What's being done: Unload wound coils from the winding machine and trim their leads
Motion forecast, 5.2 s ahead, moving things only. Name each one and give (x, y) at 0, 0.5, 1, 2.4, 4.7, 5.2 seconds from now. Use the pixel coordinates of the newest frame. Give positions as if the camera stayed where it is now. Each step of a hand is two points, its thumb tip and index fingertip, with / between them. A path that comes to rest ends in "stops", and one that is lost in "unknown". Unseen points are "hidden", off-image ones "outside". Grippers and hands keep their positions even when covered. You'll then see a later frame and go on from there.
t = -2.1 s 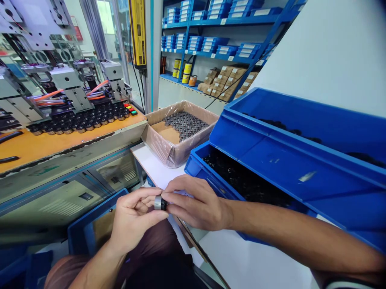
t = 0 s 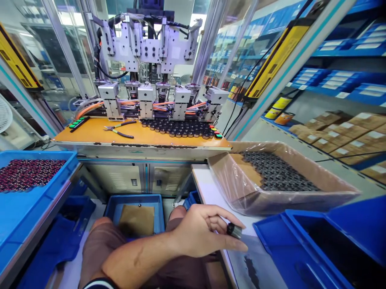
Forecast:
silver metal stator core: (235, 231) (247, 227) (278, 242) (283, 252) hidden hidden
black plastic end cap: hidden (302, 244) (297, 250) (283, 245) hidden hidden
left hand: (257, 261)/(246, 229) (261, 247)/(256, 220) (278, 261)/(281, 231) (288, 272)/(288, 244) (277, 179)/(273, 172) (276, 185)/(273, 179)

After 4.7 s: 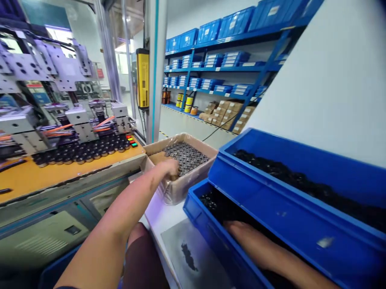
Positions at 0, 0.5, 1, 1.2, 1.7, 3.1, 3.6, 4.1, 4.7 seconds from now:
silver metal stator core: hidden hidden (156, 195) (123, 236) (137, 272) (157, 262) (156, 266) stops
left hand: (182, 172)/(180, 167) (185, 176)/(183, 172) (160, 200)/(156, 185) (126, 246)/(128, 226) (142, 285)/(138, 268) (165, 279)/(161, 250) (165, 285)/(162, 252) stops

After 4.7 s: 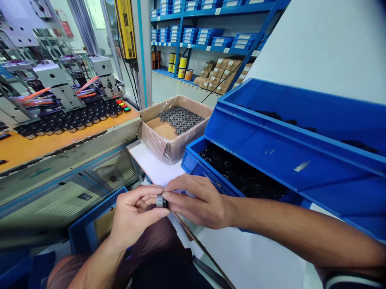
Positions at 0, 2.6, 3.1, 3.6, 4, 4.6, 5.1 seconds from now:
silver metal stator core: (159, 201) (141, 211) (130, 207) (117, 204) (145, 211) (149, 210) (127, 265)
black plastic end cap: hidden hidden hidden (193, 130) (155, 212) (155, 211) (132, 258)
left hand: (168, 212)/(163, 190) (149, 235)/(145, 205) (139, 217)/(137, 201) (126, 213)/(124, 194) (156, 224)/(152, 201) (160, 221)/(153, 197) (147, 268)/(129, 242)

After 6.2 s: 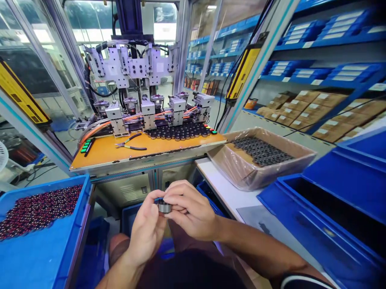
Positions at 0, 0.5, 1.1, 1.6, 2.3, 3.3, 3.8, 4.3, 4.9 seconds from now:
silver metal stator core: (164, 207) (154, 182) hidden hidden hidden hidden hidden hidden hidden
black plastic end cap: (163, 201) (155, 179) hidden hidden hidden hidden hidden hidden hidden
black-handled cutting pliers: (129, 144) (129, 144) (129, 144) (123, 143) (114, 139) (113, 133) (129, 98) (113, 62) (96, 76)
left hand: (156, 203)/(164, 194) (153, 191)/(148, 180) (147, 204)/(144, 200) (140, 182)/(142, 180) (117, 138)/(124, 146) (109, 141)/(118, 145) (118, 152)/(121, 148) (121, 153)/(120, 152) (115, 155)/(118, 155)
right hand: (166, 211)/(163, 203) (159, 179)/(157, 174) (154, 150)/(153, 136) (134, 155)/(129, 144) (124, 151)/(120, 150) (123, 132)/(113, 152) (136, 105)/(130, 119) (127, 64)/(123, 84) (94, 88)/(98, 87)

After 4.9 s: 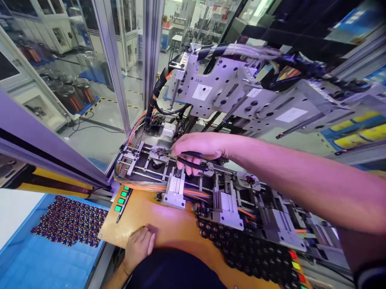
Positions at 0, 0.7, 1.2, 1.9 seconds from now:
black-handled cutting pliers: (185, 158) (183, 157) (211, 158) (261, 177)
right hand: (169, 157)/(177, 164) (167, 156)/(174, 159) (199, 163)/(200, 166) (233, 171)/(241, 180)

